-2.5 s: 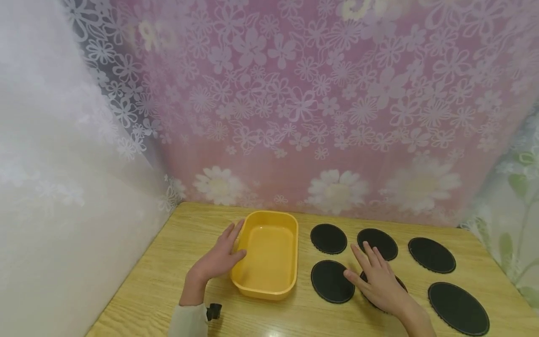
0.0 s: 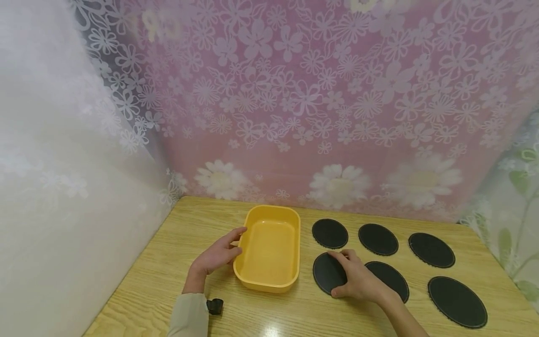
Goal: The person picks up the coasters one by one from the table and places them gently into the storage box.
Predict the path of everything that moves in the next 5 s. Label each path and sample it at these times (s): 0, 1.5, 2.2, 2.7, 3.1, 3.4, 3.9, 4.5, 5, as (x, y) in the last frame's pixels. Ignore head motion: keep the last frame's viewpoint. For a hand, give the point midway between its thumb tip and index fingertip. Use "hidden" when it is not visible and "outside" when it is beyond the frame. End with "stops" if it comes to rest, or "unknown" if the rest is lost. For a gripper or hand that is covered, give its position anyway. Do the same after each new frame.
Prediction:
round black coaster: (334, 274) (330, 251) (305, 242) (290, 238) (278, 240) (274, 241) (270, 244) stops
right hand: (333, 270) (343, 243) (321, 234) (306, 231) (294, 233) (289, 234) (283, 235) stops

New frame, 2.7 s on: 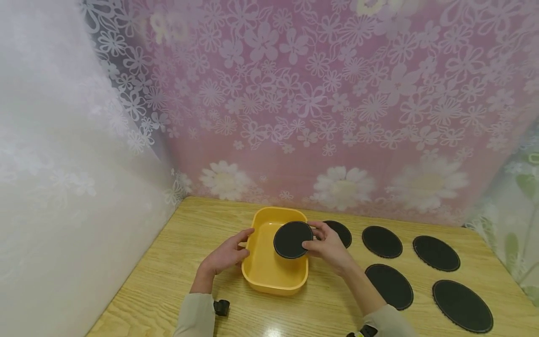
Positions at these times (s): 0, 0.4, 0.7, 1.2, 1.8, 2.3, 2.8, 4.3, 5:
round black coaster: (294, 240) (282, 242) (278, 243) (274, 245) (271, 247) stops
right hand: (310, 232) (298, 234) (292, 235) (286, 237) (284, 239) (287, 239) (288, 241) (316, 238) (373, 250)

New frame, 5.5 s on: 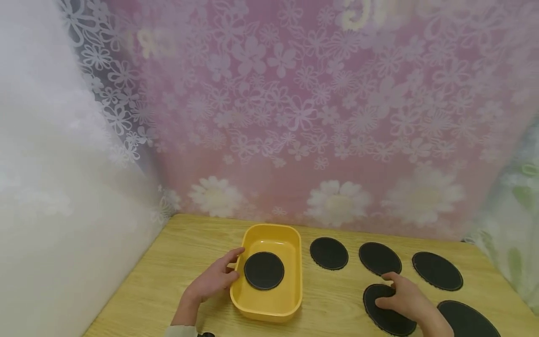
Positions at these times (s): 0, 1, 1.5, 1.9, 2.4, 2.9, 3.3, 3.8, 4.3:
round black coaster: (390, 310) (389, 309) (389, 308) (388, 306) (392, 307) (389, 305) (379, 294) (369, 286) (355, 276)
right hand: (383, 287) (387, 297) (390, 298) (390, 296) (395, 293) (401, 293) (396, 285) (387, 278) (375, 271)

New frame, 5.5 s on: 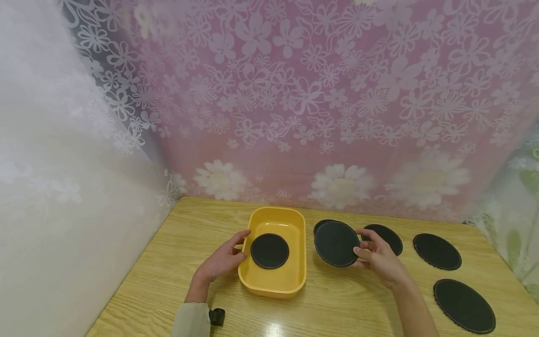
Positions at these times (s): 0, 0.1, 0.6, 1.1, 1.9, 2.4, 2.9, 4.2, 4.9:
round black coaster: (337, 243) (334, 243) (318, 241) (304, 241) (285, 243) (272, 246) (270, 247) (268, 250) (268, 251)
right hand: (359, 238) (355, 238) (339, 236) (324, 234) (304, 234) (287, 235) stops

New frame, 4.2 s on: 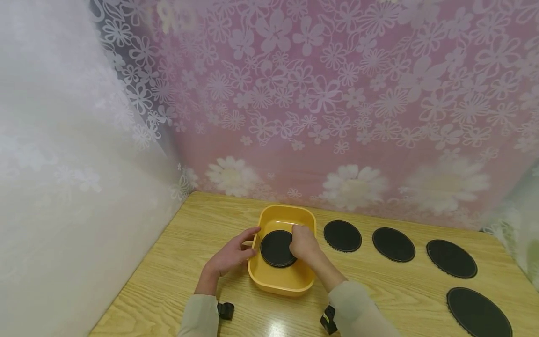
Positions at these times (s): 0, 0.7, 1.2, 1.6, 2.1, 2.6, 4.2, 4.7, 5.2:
round black coaster: (479, 315) (479, 315) (479, 315) (479, 315) (479, 315) (479, 315) hidden hidden (448, 296)
right hand: (299, 240) (296, 237) (301, 231) (335, 232) (391, 244) (440, 258) unknown

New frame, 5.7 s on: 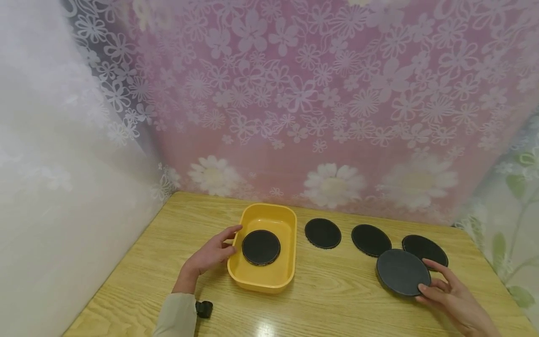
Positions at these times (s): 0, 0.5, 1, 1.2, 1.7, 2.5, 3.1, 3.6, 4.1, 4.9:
round black coaster: (403, 272) (380, 259) (365, 253) (361, 252) (348, 251) (328, 246) (305, 240) (287, 238) (273, 236) (260, 242)
right hand: (426, 272) (403, 260) (386, 254) (383, 253) (369, 251) (348, 244) (326, 237) (307, 234) (291, 230) (277, 236)

